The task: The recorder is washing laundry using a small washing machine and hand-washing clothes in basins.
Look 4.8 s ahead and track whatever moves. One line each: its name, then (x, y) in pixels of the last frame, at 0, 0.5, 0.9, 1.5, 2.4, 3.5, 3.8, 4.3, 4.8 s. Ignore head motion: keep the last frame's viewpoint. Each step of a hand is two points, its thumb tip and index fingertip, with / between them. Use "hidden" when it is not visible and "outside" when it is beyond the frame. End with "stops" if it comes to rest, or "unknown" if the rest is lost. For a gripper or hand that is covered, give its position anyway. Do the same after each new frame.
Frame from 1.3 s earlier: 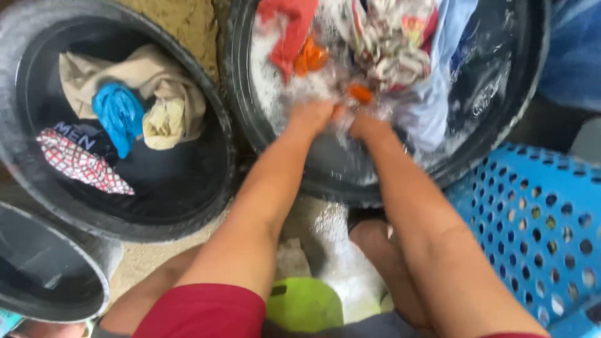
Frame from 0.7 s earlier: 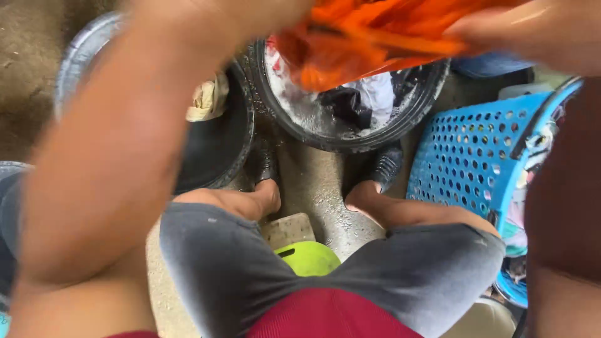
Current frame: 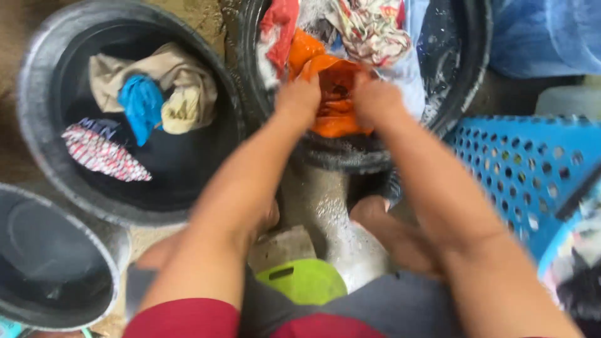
orange garment: (331, 92) (328, 109) (346, 84) (385, 61) (320, 61) (347, 77) (380, 81) (257, 92) (171, 52)
left hand: (312, 89)/(308, 87) (312, 98)/(313, 82) (336, 39)/(341, 18) (383, 63)/outside outside (384, 43)/(388, 36) (381, 101)/(378, 87) (282, 27)/(280, 31) (140, 44)/(134, 53)
right hand: (366, 108)/(367, 82) (341, 112)/(348, 99) (389, 80)/outside outside (410, 32)/(356, 19) (310, 127)/(320, 127) (284, 135)/(283, 119) (265, 141)/(265, 127) (340, 45)/(345, 44)

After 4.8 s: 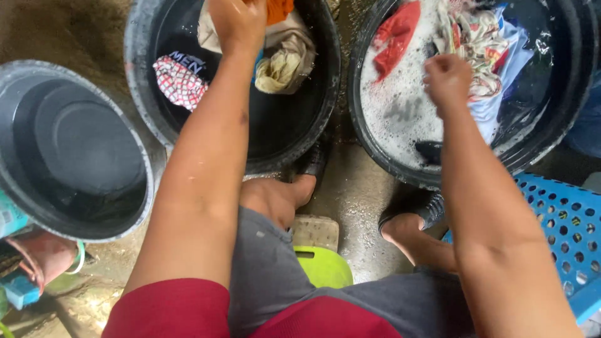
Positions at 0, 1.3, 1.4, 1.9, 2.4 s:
orange garment: (277, 11) (287, 40) stops
red garment: (396, 38) (515, 110) (505, 105) (474, 98) (485, 126)
left hand: outside (505, 28)/(523, 21) (515, 20)/(503, 44) outside/(468, 31) (464, 83)/(472, 71)
right hand: (430, 61)/(433, 61) (589, 67)/(583, 62) (569, 76)/(595, 61) (492, 96)/(484, 99) (490, 129)/(513, 104)

